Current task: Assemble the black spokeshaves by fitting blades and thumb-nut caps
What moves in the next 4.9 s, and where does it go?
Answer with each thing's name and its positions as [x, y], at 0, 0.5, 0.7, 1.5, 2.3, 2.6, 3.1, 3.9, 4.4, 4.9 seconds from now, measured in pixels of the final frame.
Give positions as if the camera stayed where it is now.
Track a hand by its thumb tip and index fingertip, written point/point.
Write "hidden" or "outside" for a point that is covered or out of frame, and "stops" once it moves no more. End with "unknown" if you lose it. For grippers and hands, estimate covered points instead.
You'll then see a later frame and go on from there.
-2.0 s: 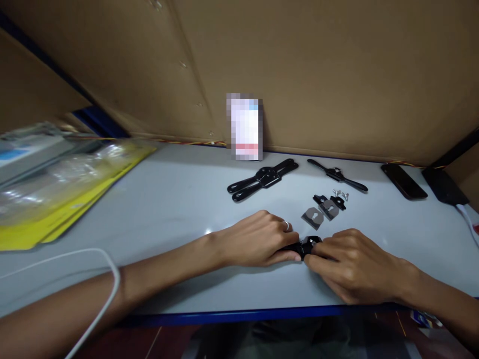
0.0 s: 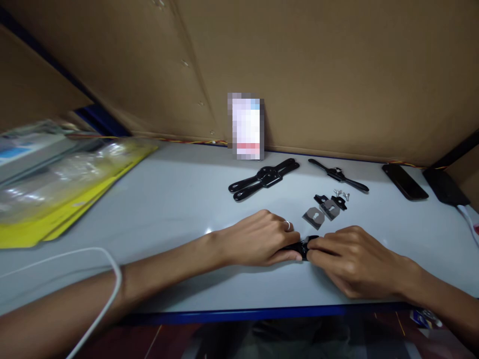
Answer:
grey slotted blade: hidden hidden hidden hidden hidden hidden [314, 236] [340, 192] [339, 189] [327, 191]
black blade cap: [314, 242] [314, 242] hidden hidden [315, 241] [316, 241] [326, 232] [347, 188] [345, 189] [339, 197]
right hand: [325, 254]/[318, 262] [327, 249]/[322, 258] [321, 243]/[323, 249] [312, 245]/[313, 248] [304, 245]/[316, 241] [303, 245]/[320, 243] [309, 229]/[327, 242] [343, 179]/[357, 199] [341, 175]/[351, 194] [342, 176]/[348, 196]

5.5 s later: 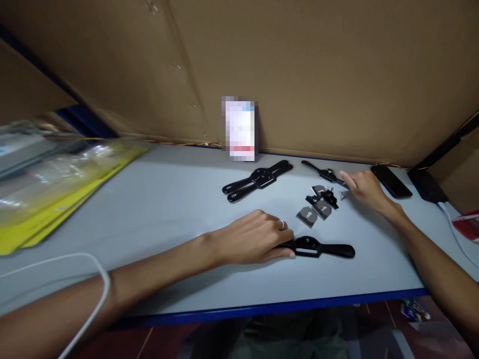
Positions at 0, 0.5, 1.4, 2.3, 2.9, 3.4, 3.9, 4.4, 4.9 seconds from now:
black spokeshave body: [307, 246] [307, 246] [276, 182] [273, 188] [270, 184] [266, 179] stops
grey slotted blade: [307, 216] [307, 216] [307, 216] [307, 216] [307, 216] [307, 216] [307, 216] [307, 216] [285, 206]
left hand: [295, 254]/[277, 244] [295, 254]/[275, 244] [267, 188]/[250, 190] [263, 196]/[250, 196] [255, 193]/[245, 198] [251, 186]/[241, 189] [265, 189]/[255, 188] [286, 217]/[290, 211] [291, 225]/[289, 210]
right hand: [339, 174]/[352, 192] [344, 168]/[360, 187] [336, 179]/[354, 193] [346, 175]/[361, 186] [346, 179]/[355, 186] [345, 186]/[347, 186] [347, 187]/[347, 187] [345, 185]/[346, 186] [347, 182]/[347, 183]

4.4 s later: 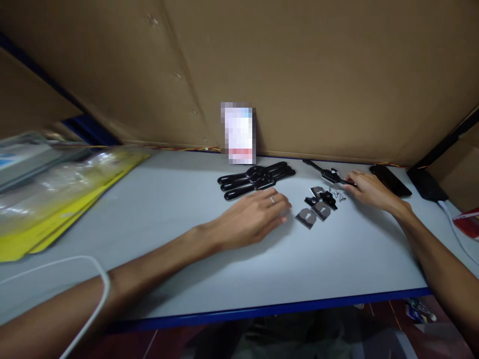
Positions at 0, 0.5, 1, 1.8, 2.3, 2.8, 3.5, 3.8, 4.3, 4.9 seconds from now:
black spokeshave body: [330, 176] [331, 172] [327, 172] [308, 242] [304, 246] [303, 248] stops
grey slotted blade: [306, 217] [284, 207] [299, 196] stops
silver thumb screw: [334, 172] [334, 168] [331, 167] [308, 236] [304, 238] stops
left hand: [285, 218]/[289, 212] [290, 226]/[288, 211] [290, 221]/[291, 174] [294, 239]/[304, 186] [294, 254]/[274, 242] [292, 251]/[271, 247] [296, 254]/[283, 242] stops
right hand: [344, 185]/[345, 186] [346, 183]/[346, 183] [342, 184]/[342, 184] [324, 238]/[331, 238] [308, 237]/[308, 240] [313, 238]/[311, 245] [319, 239]/[315, 247] [324, 237]/[310, 245] [322, 230]/[312, 247] [321, 237]/[313, 251]

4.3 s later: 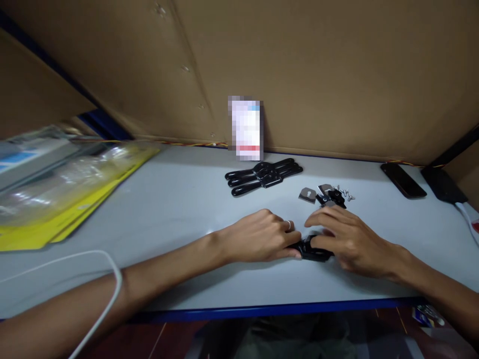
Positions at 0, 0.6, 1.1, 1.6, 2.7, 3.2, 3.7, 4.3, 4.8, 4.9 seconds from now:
black blade cap: [315, 244] [315, 244] [315, 244] [315, 244] [315, 244] [315, 244] [315, 244] [322, 244] [327, 244] [329, 239]
right hand: [332, 231]/[320, 248] [331, 239]/[322, 253] [335, 231]/[331, 248] [331, 241]/[328, 258] [339, 240]/[332, 254] [320, 249]/[310, 254] [321, 241]/[305, 239] [319, 247]/[303, 254] [313, 251]/[307, 247] [313, 248]/[306, 239]

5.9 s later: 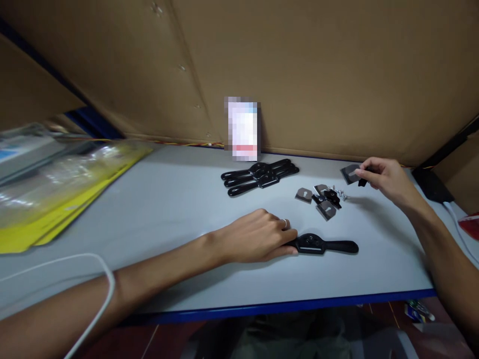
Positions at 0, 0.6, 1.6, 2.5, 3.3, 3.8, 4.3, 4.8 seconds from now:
black spokeshave body: [311, 244] [311, 245] [310, 244] [311, 241] [280, 218] [270, 187] stops
grey slotted blade: [350, 174] [342, 188] stops
black blade cap: [363, 181] [353, 192] [354, 197] stops
left hand: [298, 250]/[282, 241] [299, 249]/[282, 243] [297, 250]/[281, 242] [296, 244]/[280, 241] [262, 217]/[251, 222] [256, 194]/[247, 198] [258, 193]/[250, 195] [257, 192]/[249, 193]
right hand: [351, 172]/[359, 176] [343, 184]/[348, 188] [357, 178]/[361, 181] [355, 180]/[357, 183] stops

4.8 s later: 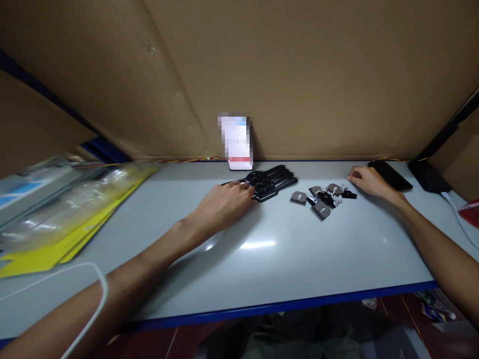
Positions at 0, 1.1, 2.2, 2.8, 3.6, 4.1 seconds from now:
black spokeshave body: [254, 176] [254, 176] [254, 175] [260, 167] [310, 248] [309, 246]
left hand: [253, 198]/[246, 201] [249, 188]/[240, 188] [238, 182]/[239, 180] [239, 179]/[245, 173] [294, 247]/[289, 249] [292, 247]/[284, 249]
right hand: [349, 178]/[350, 181] [349, 178]/[350, 180] [349, 177]/[349, 180] [349, 178]/[349, 181] [330, 204]/[323, 201] [327, 218]/[325, 208]

